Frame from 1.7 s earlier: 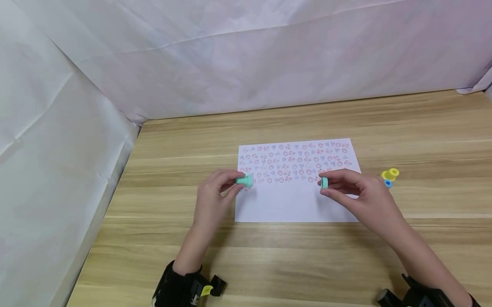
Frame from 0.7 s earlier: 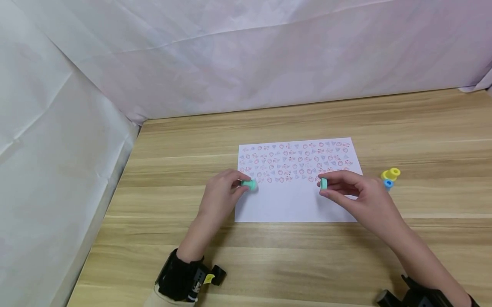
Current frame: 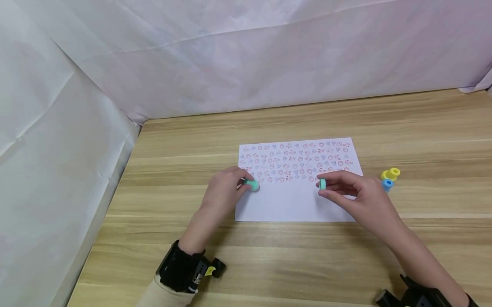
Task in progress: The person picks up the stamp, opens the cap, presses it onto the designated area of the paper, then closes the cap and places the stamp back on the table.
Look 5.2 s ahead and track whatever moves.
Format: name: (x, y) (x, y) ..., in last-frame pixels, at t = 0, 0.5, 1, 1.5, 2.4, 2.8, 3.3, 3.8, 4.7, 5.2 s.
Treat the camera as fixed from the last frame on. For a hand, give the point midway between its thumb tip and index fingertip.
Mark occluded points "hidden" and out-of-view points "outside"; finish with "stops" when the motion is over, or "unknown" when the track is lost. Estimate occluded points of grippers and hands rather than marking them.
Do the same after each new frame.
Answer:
mint green stamp: (252, 184) (254, 184) (257, 184) (259, 183) (260, 183) (260, 183) (260, 183) (255, 181) (270, 185) (284, 190)
mint green stamp cap: (322, 184) (321, 185) (321, 185) (321, 185) (318, 186) (318, 187) (320, 189) (321, 188) (317, 189) (311, 193)
left hand: (251, 187) (253, 188) (256, 189) (258, 186) (259, 186) (258, 186) (257, 186) (255, 185) (272, 188) (286, 193)
right hand: (321, 187) (320, 189) (319, 189) (319, 189) (317, 189) (317, 191) (319, 192) (320, 191) (315, 192) (309, 196)

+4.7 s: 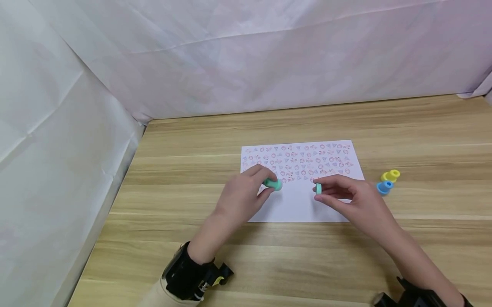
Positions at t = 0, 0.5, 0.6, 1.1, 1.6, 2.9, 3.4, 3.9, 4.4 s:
mint green stamp: (273, 184) (286, 190) (289, 191) (296, 193) (297, 194) (296, 198) (295, 202) (297, 204) hidden
mint green stamp cap: (318, 188) (313, 192) (311, 192) (309, 193) (308, 193) (306, 197) (305, 203) (307, 205) hidden
left hand: (274, 187) (288, 192) (290, 193) (298, 196) (300, 198) (300, 201) (299, 205) (303, 205) unknown
right hand: (317, 192) (311, 196) (309, 196) (306, 196) (305, 197) (303, 201) (299, 207) (298, 205) unknown

